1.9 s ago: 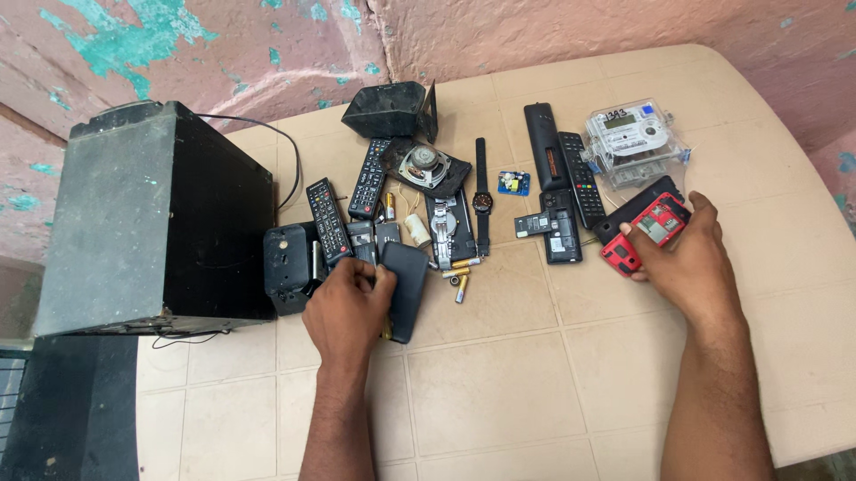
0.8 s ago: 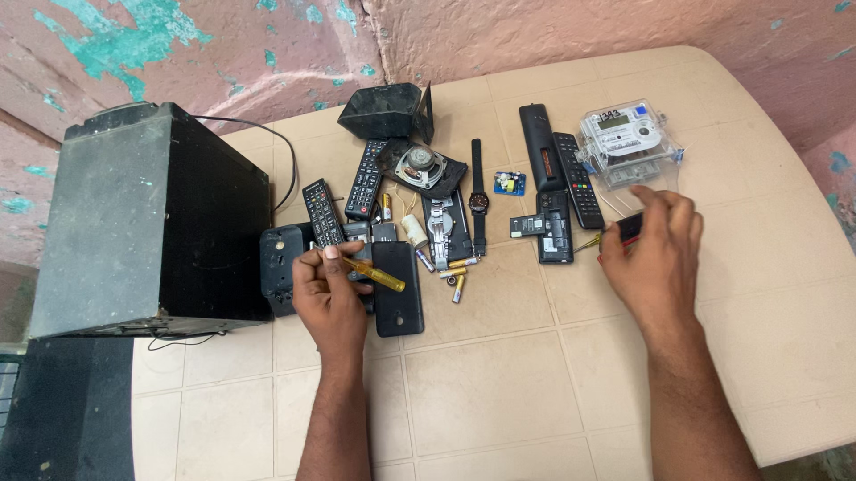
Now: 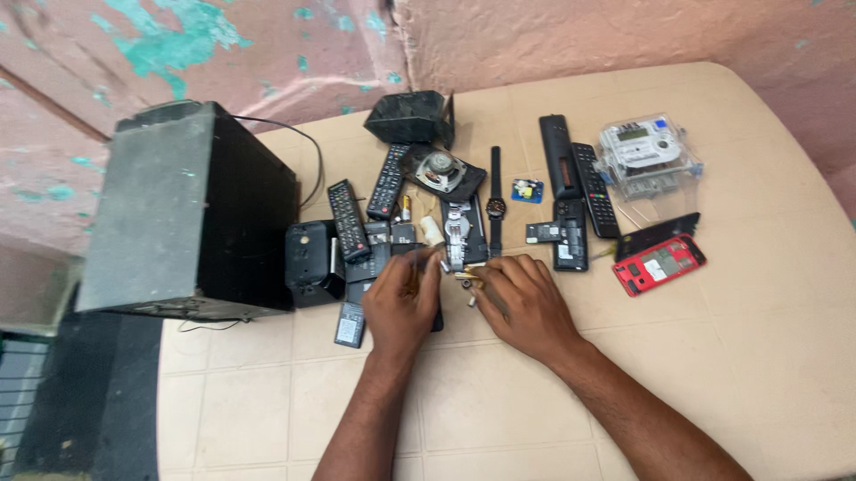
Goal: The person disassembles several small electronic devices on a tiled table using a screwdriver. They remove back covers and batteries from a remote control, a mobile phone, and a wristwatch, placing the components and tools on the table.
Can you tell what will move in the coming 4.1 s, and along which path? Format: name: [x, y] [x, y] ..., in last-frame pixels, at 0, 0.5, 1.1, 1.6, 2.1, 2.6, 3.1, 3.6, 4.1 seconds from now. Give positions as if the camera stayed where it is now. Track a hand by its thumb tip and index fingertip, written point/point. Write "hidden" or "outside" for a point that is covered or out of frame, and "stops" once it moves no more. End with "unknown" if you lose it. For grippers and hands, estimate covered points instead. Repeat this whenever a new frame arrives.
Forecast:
yellow-handled screwdriver: [413, 278] [446, 244] [455, 248] [455, 284] [458, 301] [460, 301] [448, 273] [447, 306] [446, 308]
silver metal-band wristwatch: [457, 228] [457, 228] [486, 255] [491, 280] [490, 292] [490, 304] [489, 287] [479, 282] [481, 286]
left hand: [437, 257]/[430, 252] [465, 252]/[440, 252] [481, 261]/[462, 255] [479, 296]/[464, 272] [476, 306]/[463, 291] [474, 315]/[461, 298] [465, 275]/[452, 270] [467, 304]/[466, 297] [458, 309]/[461, 298]
right hand: [481, 296]/[480, 273] [486, 313]/[492, 279] [495, 293]/[504, 247] [493, 301]/[493, 269] [495, 312]/[493, 277] [490, 325]/[490, 287] [487, 297]/[490, 275] [496, 289]/[495, 268] [495, 304]/[483, 274]

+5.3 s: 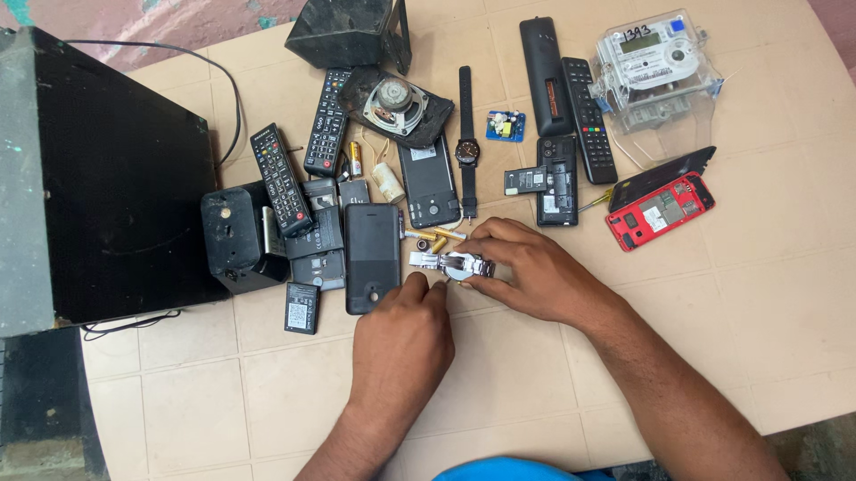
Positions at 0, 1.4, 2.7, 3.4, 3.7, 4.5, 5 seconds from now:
yellow-handled screwdriver: hidden [417, 271] [405, 260] [371, 247] [379, 247] [415, 268] [427, 270]
silver metal-band wristwatch: [456, 266] [460, 259] [459, 253] [442, 250] [446, 261] [472, 266] [475, 249]
black smartphone: [373, 258] [373, 258] [407, 243] stops
left hand: [431, 311]/[433, 303] [440, 274]/[427, 252] [431, 258]/[433, 241] [410, 243]/[405, 230] [418, 248]/[414, 235] [451, 274]/[449, 254] [456, 274]/[444, 245]
right hand: [468, 287]/[457, 253] [478, 276]/[468, 242] [479, 255]/[492, 253] [456, 304]/[468, 284] [460, 302]/[496, 294] [480, 239]/[495, 255] [491, 227]/[484, 228]

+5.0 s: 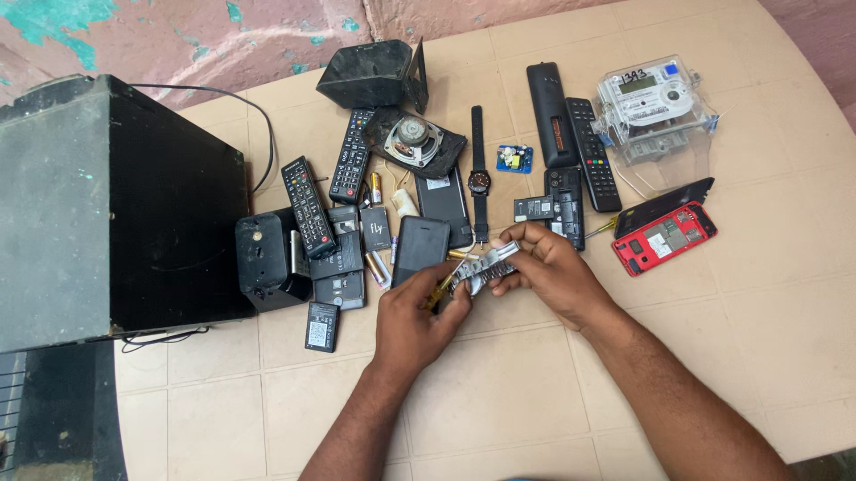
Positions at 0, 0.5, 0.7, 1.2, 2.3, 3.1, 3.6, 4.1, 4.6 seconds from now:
yellow-handled screwdriver: [441, 287] [422, 279] [423, 282] [420, 276] [419, 279] [413, 275] [417, 276] [416, 284] [424, 289]
silver metal-band wristwatch: [486, 269] [462, 270] [470, 269] [460, 274] [464, 269] [457, 275] [464, 276] [461, 277] [468, 285]
left hand: [468, 291]/[457, 264] [448, 271]/[445, 253] [445, 272]/[442, 255] [437, 271]/[442, 248] [443, 276]/[445, 252] [437, 265]/[442, 258] [437, 269]/[442, 256] [453, 288]/[448, 255] [456, 292]/[461, 274]
right hand: [500, 249]/[494, 250] [482, 271]/[471, 255] [481, 284]/[470, 258] [484, 284]/[469, 260] [492, 269]/[485, 247] [480, 294]/[462, 270] [476, 300]/[466, 269] [479, 305]/[476, 291] [482, 301]/[480, 294]

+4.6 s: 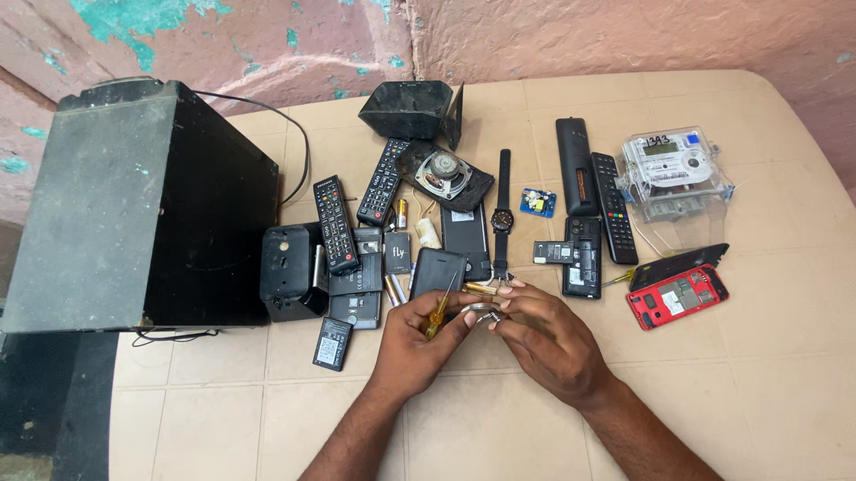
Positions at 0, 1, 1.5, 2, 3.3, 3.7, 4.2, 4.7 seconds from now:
yellow-handled screwdriver: [440, 311] [447, 308] [459, 320] [456, 312] [444, 321] [439, 325] [443, 322] [484, 370]
silver metal-band wristwatch: [484, 313] [489, 315] [496, 315] [501, 299] [483, 291] [482, 292] [489, 296] [493, 298]
gold and silver cylindrical battery: hidden hidden hidden hidden hidden [471, 308] [471, 308] [517, 387]
left hand: [472, 319]/[477, 301] [485, 331]/[488, 299] [495, 349]/[496, 297] [483, 314]/[491, 309] [460, 318]/[464, 296] [458, 316]/[464, 298] [463, 315]/[466, 302] [504, 395]/[491, 359]
right hand: [497, 330]/[497, 323] [507, 317]/[509, 315] [517, 303]/[520, 300] [513, 296]/[514, 272] [497, 310]/[497, 294] [493, 311]/[497, 295] [491, 315]/[492, 291] [493, 315]/[502, 287]

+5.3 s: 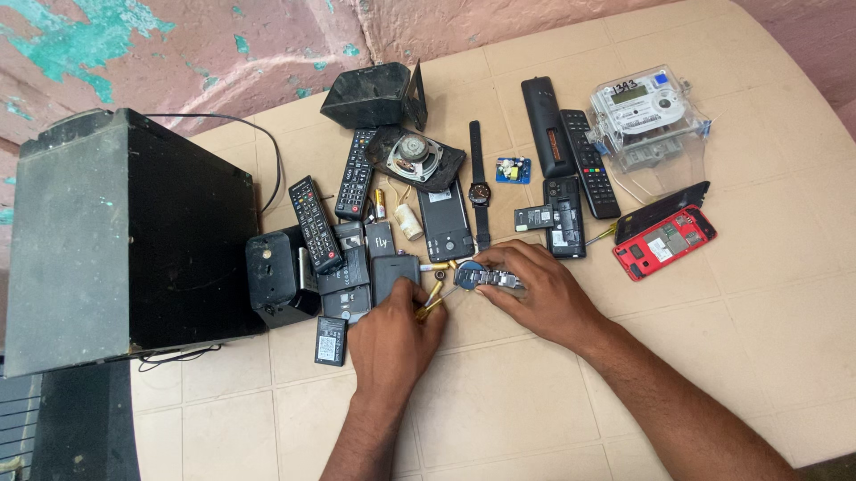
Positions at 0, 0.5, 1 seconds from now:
yellow-handled screwdriver: [427, 310] [372, 285] [343, 278]
silver metal-band wristwatch: [481, 277] [511, 201] [491, 229]
black smartphone: [396, 283] [395, 312] [380, 322]
left hand: [437, 305]/[418, 303] [388, 274]/[377, 278] [359, 271]/[354, 268]
right hand: [480, 292]/[482, 262] [515, 221]/[527, 207] [460, 275]/[460, 252]

